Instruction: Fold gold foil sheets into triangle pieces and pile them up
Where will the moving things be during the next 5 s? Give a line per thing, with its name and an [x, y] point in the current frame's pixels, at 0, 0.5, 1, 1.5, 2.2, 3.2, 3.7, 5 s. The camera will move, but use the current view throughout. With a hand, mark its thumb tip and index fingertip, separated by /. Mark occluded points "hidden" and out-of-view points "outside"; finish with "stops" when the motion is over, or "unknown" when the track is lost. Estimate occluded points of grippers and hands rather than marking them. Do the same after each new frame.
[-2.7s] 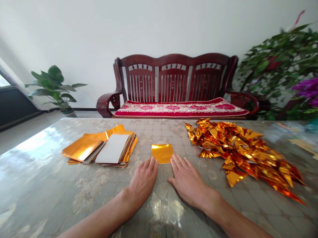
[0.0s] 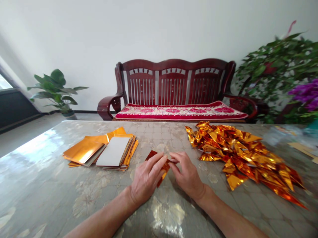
left hand: [163, 169]/[166, 157] [156, 158]/[158, 159] [158, 166]/[160, 166] [158, 166]/[159, 168] [156, 162]/[156, 160] [159, 175]/[163, 170] [153, 176]/[158, 167] [161, 177]/[163, 180]
right hand: [173, 163]/[169, 155] [166, 168]/[166, 158] [172, 164]/[170, 166] [170, 165]/[169, 168] [172, 162]/[170, 164] [170, 163]/[168, 160] [173, 163]/[171, 152] [176, 174]/[169, 177]

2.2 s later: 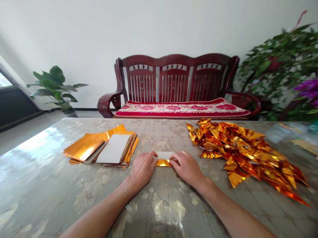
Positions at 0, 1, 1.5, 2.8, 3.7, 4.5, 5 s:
gold foil sheet with white backing: [163, 159] [163, 158] [163, 159] [165, 164] [164, 166] [162, 163] [162, 162]
left hand: [156, 159]/[156, 157] [160, 173]/[164, 167] [153, 173]/[158, 164] [161, 174]/[164, 177] [159, 168]/[161, 168] [152, 162]/[157, 155] [159, 172]/[160, 164]
right hand: [172, 160]/[171, 162] [171, 160]/[169, 157] [173, 160]/[172, 149] [177, 172]/[170, 174] [176, 162]/[167, 161] [173, 163]/[169, 163] [170, 168]/[169, 165]

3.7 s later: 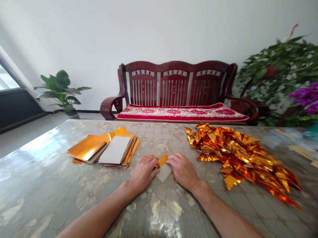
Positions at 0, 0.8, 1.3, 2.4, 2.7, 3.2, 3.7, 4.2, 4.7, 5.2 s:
gold foil sheet with white backing: [163, 167] [160, 165] [161, 164] [161, 162] stops
left hand: [158, 170]/[159, 169] [151, 164]/[156, 157] [158, 173]/[159, 165] [156, 166]/[155, 168] [156, 163]/[154, 166] [153, 160]/[150, 163] stops
right hand: [174, 164]/[166, 163] [171, 165]/[167, 165] [168, 170]/[168, 167] [168, 167]/[169, 167] [170, 162]/[172, 164] stops

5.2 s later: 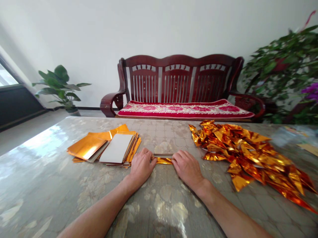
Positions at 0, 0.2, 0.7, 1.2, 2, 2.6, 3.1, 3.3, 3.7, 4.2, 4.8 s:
left hand: [155, 159]/[152, 162] [155, 159]/[152, 162] [157, 159]/[157, 158] [161, 164]/[164, 162] [159, 164]/[165, 163] [159, 168]/[164, 164] [158, 170]/[162, 169] [159, 168]/[166, 171] [163, 169]/[163, 170] [159, 177]/[163, 173] [161, 170]/[160, 172]
right hand: [173, 159]/[175, 161] [173, 160]/[174, 161] [173, 159]/[175, 160] [180, 159]/[175, 154] [174, 162]/[168, 160] [166, 172]/[163, 160] [173, 165]/[169, 161] [168, 167]/[167, 167] [169, 165]/[170, 168] stops

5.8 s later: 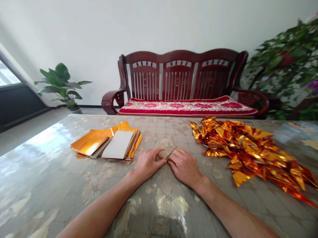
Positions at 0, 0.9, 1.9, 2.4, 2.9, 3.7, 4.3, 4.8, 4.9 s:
left hand: [163, 159]/[164, 149] [158, 158]/[161, 152] [164, 160]/[164, 161] [163, 160]/[163, 162] [159, 160]/[162, 160] [163, 159]/[161, 161] [163, 159]/[160, 161] [164, 159]/[165, 158] [165, 160]/[167, 161]
right hand: [169, 160]/[171, 162] [169, 158]/[169, 161] [170, 158]/[170, 160] [170, 157]/[170, 160] [170, 156]/[172, 160] [171, 157]/[173, 160] [172, 157]/[174, 161] [171, 157]/[173, 156] [171, 157]/[173, 156]

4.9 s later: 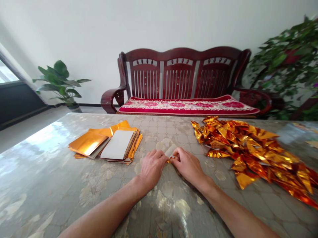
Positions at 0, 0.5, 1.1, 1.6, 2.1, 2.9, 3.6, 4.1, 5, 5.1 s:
gold foil sheet with white backing: [169, 155] [171, 153] [171, 153] [173, 153] [174, 160] [178, 161] [177, 162] stops
left hand: [167, 161]/[168, 162] [166, 166]/[166, 166] [167, 167]/[169, 165] [167, 166]/[171, 163] [168, 174]/[170, 175] [177, 168]/[178, 164] [176, 166]/[179, 159] stops
right hand: [172, 157]/[175, 157] [175, 156]/[175, 159] [174, 156]/[173, 158] [181, 151]/[179, 151] [181, 152]/[182, 153] [179, 153]/[180, 155] [180, 154]/[177, 153] [179, 154]/[176, 154] stops

